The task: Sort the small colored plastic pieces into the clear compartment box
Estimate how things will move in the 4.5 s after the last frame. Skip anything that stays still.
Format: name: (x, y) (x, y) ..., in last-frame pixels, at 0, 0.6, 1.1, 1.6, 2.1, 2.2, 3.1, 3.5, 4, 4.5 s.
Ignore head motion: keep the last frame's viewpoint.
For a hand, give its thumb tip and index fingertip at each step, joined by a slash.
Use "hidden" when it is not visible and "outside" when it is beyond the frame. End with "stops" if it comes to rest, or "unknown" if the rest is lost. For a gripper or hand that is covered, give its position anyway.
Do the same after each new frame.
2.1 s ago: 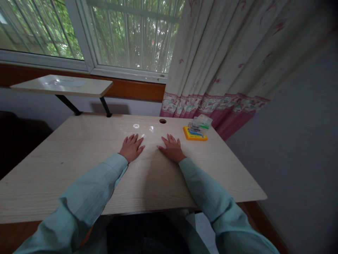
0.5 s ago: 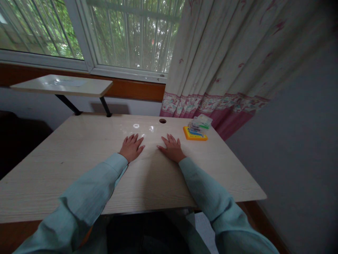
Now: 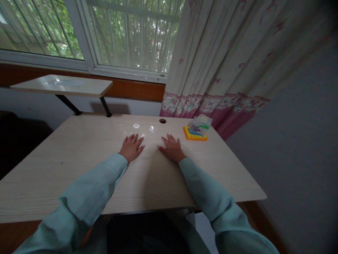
flat yellow-orange plastic case: (195, 135) (195, 135) (193, 136) (193, 135) (187, 134) (184, 134) (171, 136) stops
small clear hinged box: (204, 119) (204, 119) (204, 119) (202, 119) (194, 118) (190, 118) (175, 120) (160, 131) (145, 140) (144, 143)
clear box with green pieces: (201, 125) (201, 125) (201, 125) (199, 124) (191, 124) (188, 123) (172, 124) stops
clear box with dark pieces: (195, 128) (195, 128) (195, 129) (194, 128) (186, 127) (184, 128) (169, 129) stops
clear box with blue pieces: (196, 133) (196, 133) (195, 133) (194, 132) (186, 132) (184, 132) (170, 133) stops

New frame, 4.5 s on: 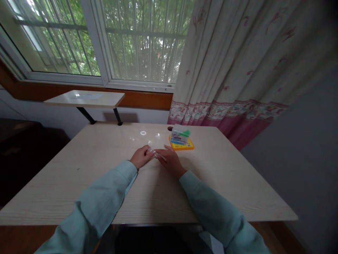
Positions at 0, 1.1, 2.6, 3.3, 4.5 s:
left hand: (154, 152)/(148, 155) (153, 151)/(151, 156) (150, 155)/(156, 147) (150, 149)/(154, 143) (153, 156)/(152, 143)
right hand: (157, 156)/(153, 152) (159, 154)/(155, 152) (168, 145)/(165, 148) (168, 146)/(164, 147) (163, 151)/(160, 149)

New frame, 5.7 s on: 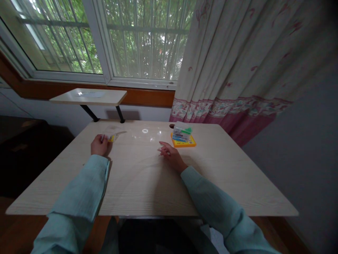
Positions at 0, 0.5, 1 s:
small clear hinged box: (115, 137) (117, 140) (118, 145)
left hand: (107, 138)/(106, 138) (110, 142)/(108, 139) (114, 143)/(111, 139)

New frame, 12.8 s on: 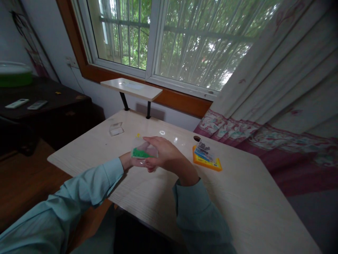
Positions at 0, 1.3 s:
clear box with green pieces: (144, 155) (152, 141)
left hand: (154, 141)/(160, 156) (153, 139)/(156, 142)
right hand: (147, 159)/(143, 139) (158, 146)/(156, 144)

